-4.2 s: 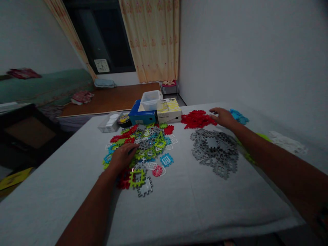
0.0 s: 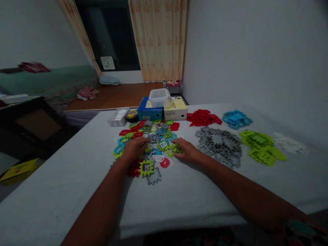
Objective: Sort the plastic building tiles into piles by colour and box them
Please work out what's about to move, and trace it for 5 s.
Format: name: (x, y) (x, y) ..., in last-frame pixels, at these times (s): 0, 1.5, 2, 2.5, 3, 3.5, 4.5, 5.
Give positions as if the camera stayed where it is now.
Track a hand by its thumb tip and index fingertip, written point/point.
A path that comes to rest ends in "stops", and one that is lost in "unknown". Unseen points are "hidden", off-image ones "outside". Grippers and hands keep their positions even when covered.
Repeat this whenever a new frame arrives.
small lime green tile: (175, 148) (222, 133) (219, 135) (223, 129) hidden hidden hidden hidden
left hand: (147, 143)/(150, 142) (145, 143)/(148, 141) (145, 142)/(149, 141) (146, 143)/(148, 141) (146, 142)/(147, 140) (129, 137)/(130, 133) (139, 143)/(142, 139) (138, 135)/(139, 141)
right hand: (175, 155)/(170, 143) (222, 137)/(219, 127) (208, 125)/(204, 120) (223, 132)/(222, 127) (253, 127)/(258, 125) (170, 152)/(165, 146) (168, 141)/(162, 138) (163, 146)/(158, 144)

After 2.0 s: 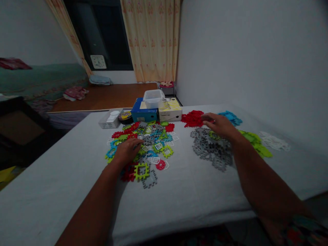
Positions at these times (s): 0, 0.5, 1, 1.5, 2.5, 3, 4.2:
small lime green tile: (213, 135) (217, 129) hidden hidden hidden hidden hidden
left hand: (140, 145)/(144, 143) (141, 146)/(144, 144) (141, 145)/(143, 143) (123, 139)/(124, 136) (134, 146)/(136, 142) (133, 138)/(134, 144) (143, 141)/(143, 143)
right hand: (203, 126)/(199, 121) (217, 133)/(216, 128) (244, 127)/(248, 125) (166, 154)/(161, 148) (163, 143)/(158, 140) (159, 148)/(154, 146) (214, 124)/(213, 123)

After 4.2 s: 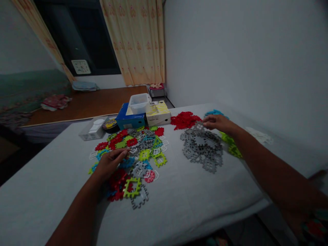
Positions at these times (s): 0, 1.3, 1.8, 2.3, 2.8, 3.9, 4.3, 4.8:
grey plastic tile: hidden hidden hidden (146, 142) (154, 146) hidden hidden hidden
left hand: (128, 152)/(130, 152) (125, 163)/(129, 157) (121, 160)/(128, 158) (123, 160)/(129, 158) (123, 159)/(129, 157) (123, 159)/(128, 157) (123, 159)/(127, 156) (105, 174)/(112, 163)
right hand: (202, 125)/(201, 124) (161, 158)/(157, 158) (155, 151)/(147, 144) (150, 142)/(148, 140) (159, 146)/(158, 145) (200, 128)/(205, 133) (200, 128)/(204, 133) (172, 152)/(169, 149)

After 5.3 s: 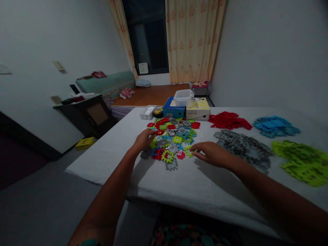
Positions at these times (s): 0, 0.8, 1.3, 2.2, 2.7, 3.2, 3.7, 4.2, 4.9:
red plastic tile: (159, 133) (228, 111) hidden hidden hidden hidden hidden hidden hidden
small red tile: (171, 127) (171, 127) (171, 127) (200, 115) (221, 107) hidden hidden hidden hidden
left hand: (157, 137)/(159, 136) (149, 125)/(150, 124) (147, 128)/(148, 127) (155, 132)/(155, 134) stops
right hand: (194, 154)/(190, 152) (228, 109)/(230, 108) (225, 103)/(226, 105) (170, 129)/(171, 130) (217, 104)/(218, 103) unknown

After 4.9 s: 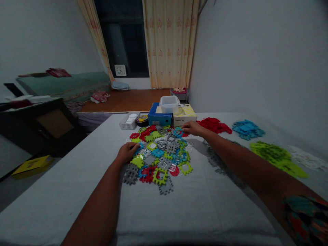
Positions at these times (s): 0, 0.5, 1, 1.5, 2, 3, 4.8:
blue open frame tile: (178, 132) (239, 114) hidden hidden hidden hidden hidden
right hand: (182, 132)/(182, 133) (241, 115)/(242, 116) (260, 118)/(263, 122) (224, 133)/(222, 136) (175, 155)/(169, 152) (153, 159)/(150, 153) unknown

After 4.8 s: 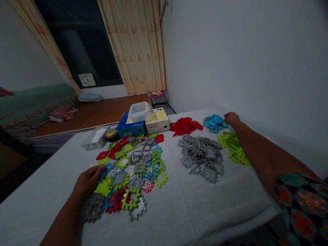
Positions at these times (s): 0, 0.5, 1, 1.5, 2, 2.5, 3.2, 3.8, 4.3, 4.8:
blue plastic tile: hidden hidden hidden (153, 165) (209, 122) hidden hidden hidden hidden hidden
blue plastic tile: hidden hidden hidden hidden hidden hidden hidden (159, 148) (218, 117) hidden

